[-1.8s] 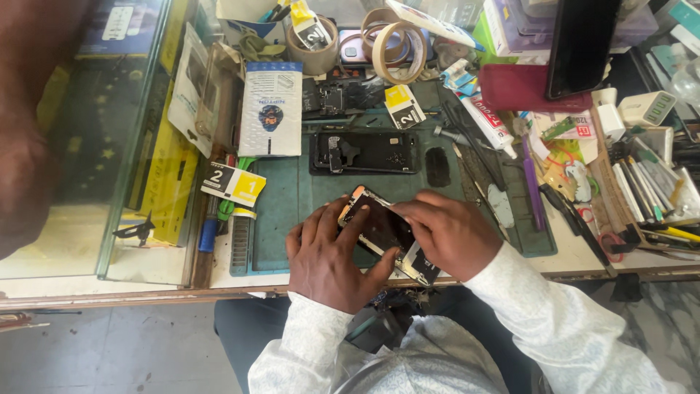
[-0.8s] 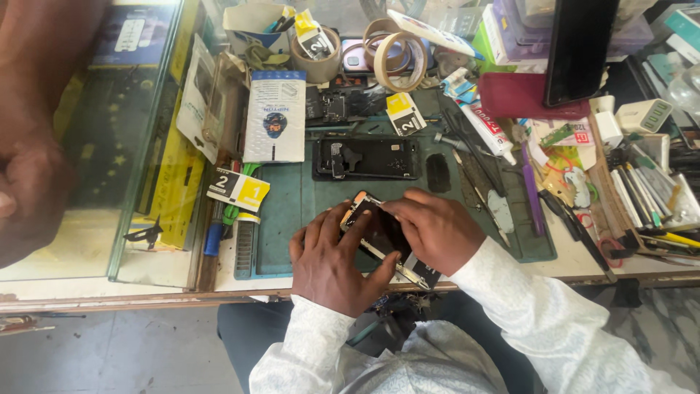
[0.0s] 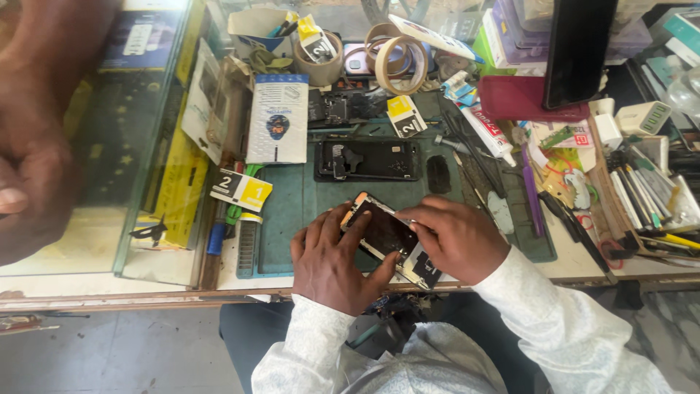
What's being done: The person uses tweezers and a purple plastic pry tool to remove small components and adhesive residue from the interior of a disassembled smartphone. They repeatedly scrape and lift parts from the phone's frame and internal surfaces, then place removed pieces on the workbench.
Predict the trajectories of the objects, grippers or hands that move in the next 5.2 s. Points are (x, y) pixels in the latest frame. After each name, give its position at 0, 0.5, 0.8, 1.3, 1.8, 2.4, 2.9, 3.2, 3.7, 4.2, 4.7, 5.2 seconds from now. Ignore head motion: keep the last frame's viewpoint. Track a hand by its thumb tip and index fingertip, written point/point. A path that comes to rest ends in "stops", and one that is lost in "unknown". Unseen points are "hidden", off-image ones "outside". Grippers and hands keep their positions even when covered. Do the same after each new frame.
disassembled smartphone frame with orange corner: (388, 240) (388, 242) (387, 241) (386, 240) (383, 241) (384, 241) (385, 240) (386, 245) (398, 252) (400, 244) (395, 245) (392, 240)
metal tweezers: (396, 217) (382, 209) (377, 205) (381, 207) (377, 206) (374, 204) (374, 204) (380, 209) (395, 221) (407, 300) (402, 221) (385, 209)
left hand: (392, 259)/(363, 214) (391, 259)/(363, 214) (391, 259)/(363, 214) (392, 259)/(364, 213) (391, 260)/(363, 214) (391, 259)/(363, 214) (391, 259)/(365, 215) (392, 261)/(365, 219) (379, 230)/(368, 201) (387, 311)/(361, 312) (394, 266)/(351, 215) (390, 262)/(347, 206)
right hand: (415, 227)/(402, 216) (402, 224)/(388, 211) (399, 225)/(385, 210) (406, 226)/(390, 212) (399, 224)/(384, 208) (398, 223)/(381, 206) (396, 224)/(383, 207) (400, 223)/(385, 206) (410, 232)/(398, 213) (441, 304)/(420, 289) (422, 229)/(404, 215) (410, 230)/(394, 213)

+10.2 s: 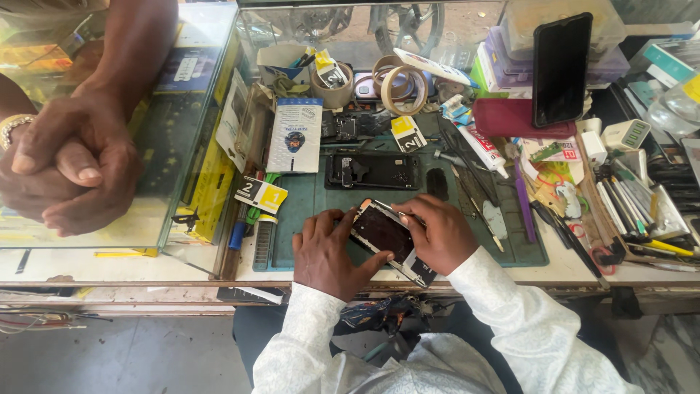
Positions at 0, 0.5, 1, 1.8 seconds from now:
metal tweezers: (394, 212) (450, 209) (426, 215) (418, 223)
right hand: (408, 220)/(396, 209) (464, 203)/(444, 183) (407, 220)/(404, 209) (399, 225)/(400, 215)

